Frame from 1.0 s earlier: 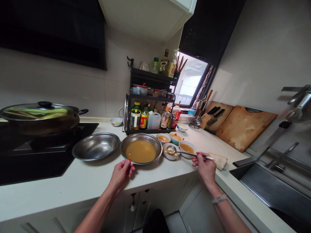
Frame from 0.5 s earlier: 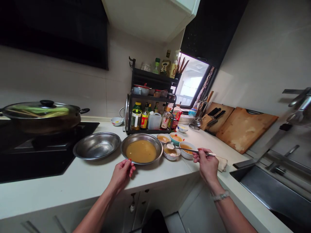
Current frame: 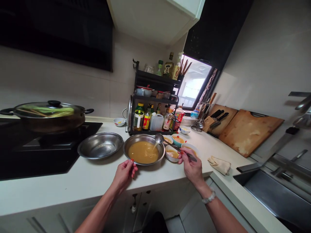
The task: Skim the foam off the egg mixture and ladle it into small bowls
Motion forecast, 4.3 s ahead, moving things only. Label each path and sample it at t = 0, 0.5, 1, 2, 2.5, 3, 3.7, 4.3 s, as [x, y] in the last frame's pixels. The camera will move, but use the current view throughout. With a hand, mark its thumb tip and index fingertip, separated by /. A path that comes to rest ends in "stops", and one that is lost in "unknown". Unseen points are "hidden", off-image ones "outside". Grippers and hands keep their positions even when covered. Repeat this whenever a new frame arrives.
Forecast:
metal ladle: [173, 147] [185, 156] [188, 155] [175, 148] [186, 157] [188, 155] [184, 148] [185, 151]
right hand: [183, 153]/[180, 149] [192, 158]/[190, 157] [200, 154]/[200, 156] [184, 156]/[181, 153] [194, 158]/[192, 157] [199, 152]/[199, 155] [196, 146]/[195, 148] [192, 155]/[189, 153]

